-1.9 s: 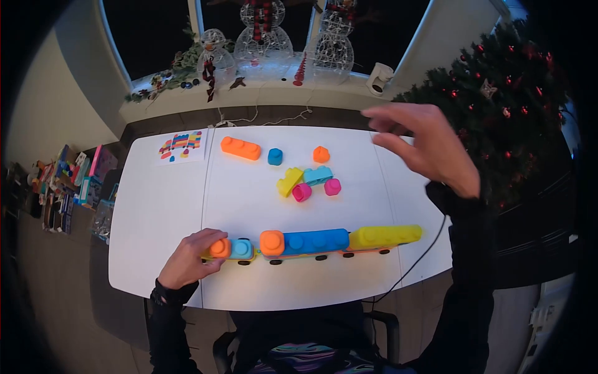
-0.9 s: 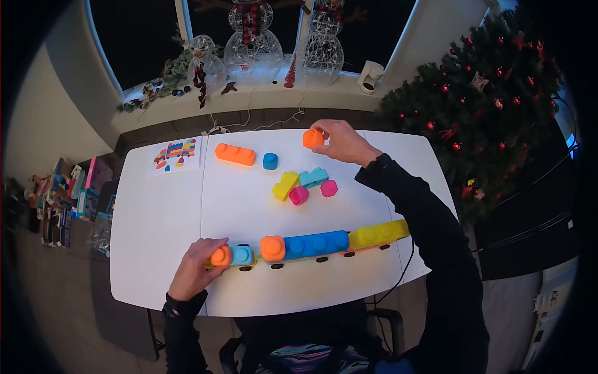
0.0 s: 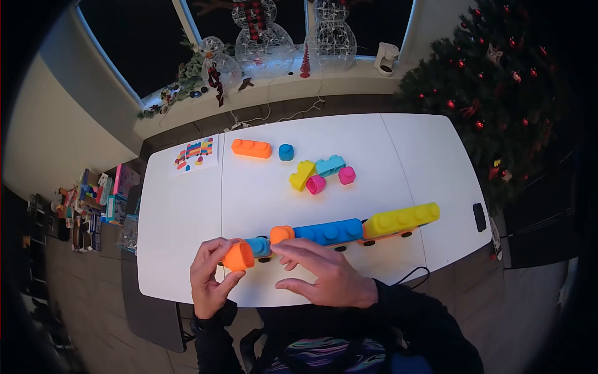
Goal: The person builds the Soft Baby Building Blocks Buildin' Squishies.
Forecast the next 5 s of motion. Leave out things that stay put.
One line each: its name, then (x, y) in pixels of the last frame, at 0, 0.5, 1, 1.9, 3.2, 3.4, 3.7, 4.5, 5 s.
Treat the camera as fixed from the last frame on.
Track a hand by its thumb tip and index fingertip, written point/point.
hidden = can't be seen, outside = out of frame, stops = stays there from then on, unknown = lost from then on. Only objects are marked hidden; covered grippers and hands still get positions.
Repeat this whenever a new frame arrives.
small orange block: (238, 256) (254, 244) stops
light blue two-stud block: (330, 165) (330, 165) (330, 165) (330, 165) (366, 163) (389, 209) (386, 220) (389, 221) (383, 221)
left hand: (247, 274)/(227, 240) (256, 254)/(257, 231) (257, 257)/(259, 235) (242, 222)/(233, 197) (366, 179)/(365, 151) (388, 225)/(391, 192) (387, 238)/(391, 206) (396, 242)/(395, 197) (222, 258)/(213, 239)
right hand: (279, 286)/(272, 246) (342, 245)/(341, 230) (341, 246)/(341, 233) (424, 215)/(432, 192) (405, 231)/(415, 201) (402, 232)/(408, 201) (399, 232)/(404, 202) (425, 188)/(420, 163) (353, 182)/(346, 163)

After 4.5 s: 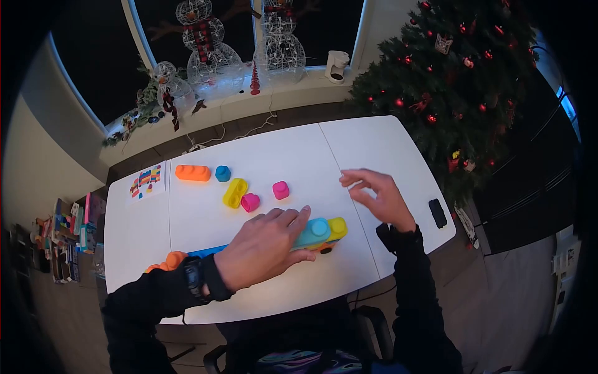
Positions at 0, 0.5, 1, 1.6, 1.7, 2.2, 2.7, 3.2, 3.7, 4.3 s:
small orange block: (164, 266) (164, 266) (164, 266) (164, 266) (164, 266) (161, 268) (170, 264) (182, 232) (185, 218) (188, 216)
light blue two-stud block: (311, 233) (306, 233) (306, 233) (306, 233) (306, 233) (308, 233) (317, 227) (323, 189) (321, 173) (321, 172)
small pink block: (280, 190) (281, 188) (336, 181) (339, 225) (339, 226) (338, 224) (348, 219) (352, 184) (350, 168) (350, 168)
colorful block train: (221, 250) (221, 250) (221, 250) (221, 250) (221, 250) (222, 259) (232, 254) (241, 219) (242, 204) (244, 204)
left hand: (311, 255)/(306, 209) (154, 276)/(145, 260) (145, 277)/(133, 262) (159, 277)/(149, 263) (159, 277)/(149, 263) (168, 286)/(140, 264) (172, 278)/(148, 262) (178, 249)/(157, 234) (182, 235)/(159, 223) (180, 234)/(160, 220)
right hand: (350, 195)/(342, 170) (286, 196)/(277, 178) (334, 190)/(331, 169) (337, 239)/(330, 210) (337, 239)/(328, 212) (329, 249)/(330, 203) (327, 240)/(331, 227) (333, 210)/(338, 199) (333, 197)/(336, 184) (334, 196)/(338, 180)

